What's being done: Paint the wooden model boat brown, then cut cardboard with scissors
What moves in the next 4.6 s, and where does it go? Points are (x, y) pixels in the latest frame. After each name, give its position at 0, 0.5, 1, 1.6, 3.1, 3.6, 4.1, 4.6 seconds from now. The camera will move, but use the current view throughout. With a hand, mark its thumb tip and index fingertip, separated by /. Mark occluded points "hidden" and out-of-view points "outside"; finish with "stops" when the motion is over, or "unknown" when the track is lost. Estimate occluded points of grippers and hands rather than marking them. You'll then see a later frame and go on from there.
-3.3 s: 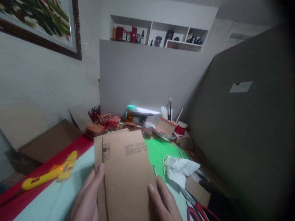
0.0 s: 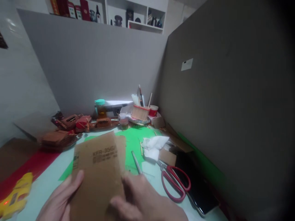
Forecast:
brown cardboard piece with KFR print: (97, 183) (35, 190) (94, 188) (106, 186) (102, 184) (102, 184) (102, 184) (109, 186)
slim silver utility knife: (137, 164) (137, 164) (137, 164) (131, 154) (113, 170) (114, 169) (132, 147) (133, 157)

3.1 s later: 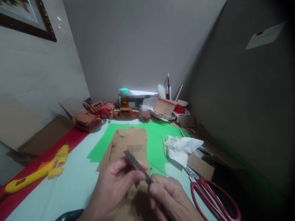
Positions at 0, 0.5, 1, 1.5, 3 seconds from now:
brown cardboard piece with KFR print: (129, 161) (129, 161) (129, 161) (131, 182) outside
slim silver utility knife: (140, 168) (140, 167) (162, 146) (158, 156) (172, 202)
left hand: (147, 168)/(145, 168) (145, 164)/(145, 172) (126, 170)/(122, 172) (119, 184)/(113, 170) (116, 169)/(115, 160)
right hand: (147, 178)/(152, 209) (147, 182)/(139, 195) (162, 158)/(156, 171) (156, 165)/(163, 174) (182, 219)/outside

